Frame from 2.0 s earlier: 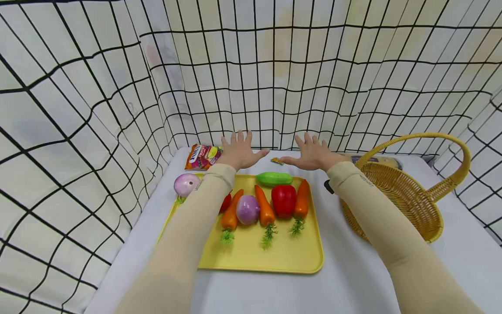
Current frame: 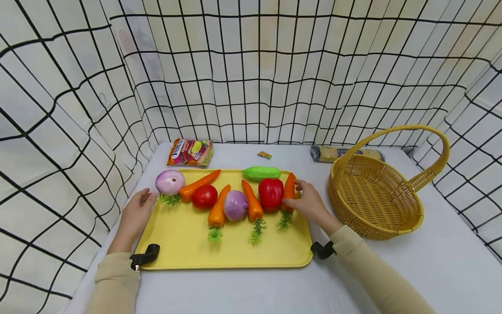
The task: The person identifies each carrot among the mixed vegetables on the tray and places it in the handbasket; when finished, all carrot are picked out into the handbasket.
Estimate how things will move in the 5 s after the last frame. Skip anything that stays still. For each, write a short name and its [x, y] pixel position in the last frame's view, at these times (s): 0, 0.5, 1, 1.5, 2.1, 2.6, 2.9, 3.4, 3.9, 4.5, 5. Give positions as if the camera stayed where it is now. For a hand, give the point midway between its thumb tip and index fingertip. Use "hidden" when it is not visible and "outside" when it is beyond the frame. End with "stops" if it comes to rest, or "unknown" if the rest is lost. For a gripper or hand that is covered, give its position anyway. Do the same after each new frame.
orange carrot with green leaves: [289, 193] [289, 190] [291, 190] [292, 189] [305, 181] [323, 179] [342, 182] [378, 188] [380, 186] [364, 189] [350, 197]
right hand: [279, 190] [278, 191] [285, 190] [287, 191] [299, 187] [326, 182] [347, 182] [384, 187] [383, 183] [364, 188] [355, 192]

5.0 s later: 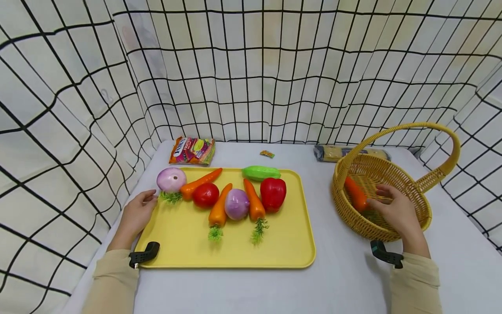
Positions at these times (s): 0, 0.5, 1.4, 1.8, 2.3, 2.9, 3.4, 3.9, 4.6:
red bell pepper: [273, 193] [273, 193] [273, 193] [273, 193] [273, 193] [273, 193] [273, 193] [279, 185] [281, 185]
right hand: [360, 192] [369, 185] [347, 182] [323, 189] [294, 198] [264, 204] [247, 204] stops

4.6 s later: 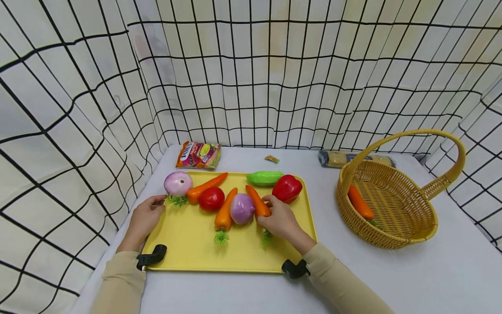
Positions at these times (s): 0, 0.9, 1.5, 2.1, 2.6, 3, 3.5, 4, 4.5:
orange carrot with green leaves: [259, 202] [280, 188] [311, 185] [346, 180] [369, 183] [383, 187] [398, 186] [394, 182] [387, 189]
right hand: [250, 208] [281, 195] [313, 189] [352, 183] [375, 183] [390, 186] [406, 185] [397, 184] [384, 190]

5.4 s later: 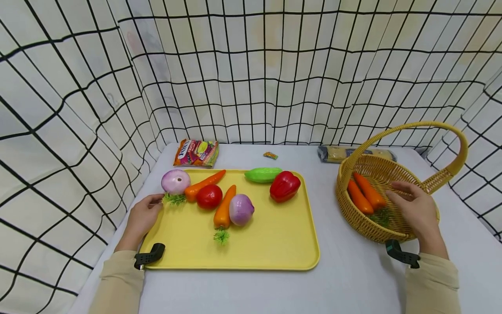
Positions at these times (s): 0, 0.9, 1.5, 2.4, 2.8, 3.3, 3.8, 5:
orange carrot with green leaves: [224, 209] [224, 209] [224, 209] [224, 209] [224, 209] [226, 208] [225, 206] [237, 206]
purple onion: [241, 209] [241, 209] [241, 209] [241, 209] [242, 201] [256, 197] stops
right hand: [377, 186] [337, 183] [267, 204] [208, 211] [207, 206] [211, 210] [208, 211] [226, 214]

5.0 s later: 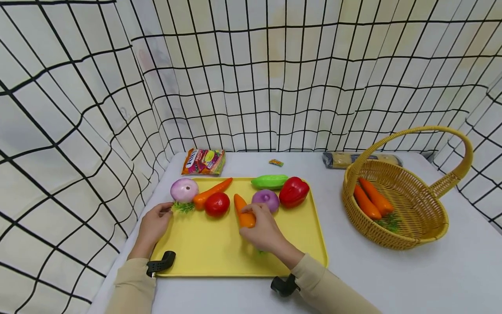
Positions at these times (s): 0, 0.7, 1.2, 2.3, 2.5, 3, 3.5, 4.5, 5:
orange carrot with green leaves: [244, 213] [270, 199] [295, 197] [348, 191] [365, 190] [397, 190] [401, 184] [394, 197] [390, 198]
right hand: [233, 220] [270, 201] [299, 197] [354, 185] [371, 182] [408, 180] [405, 180] [391, 194] [399, 190]

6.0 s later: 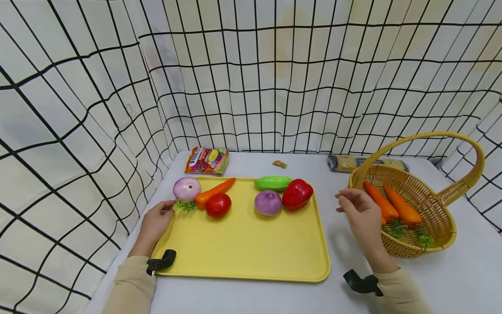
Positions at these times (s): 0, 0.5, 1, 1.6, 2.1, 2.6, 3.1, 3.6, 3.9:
red tomato: [218, 205] [218, 205] [218, 205] [218, 205] [228, 196] [234, 193] [241, 192] [245, 191] [245, 191]
right hand: [329, 194] [252, 205] [209, 209] [188, 202] [190, 199] [193, 194] stops

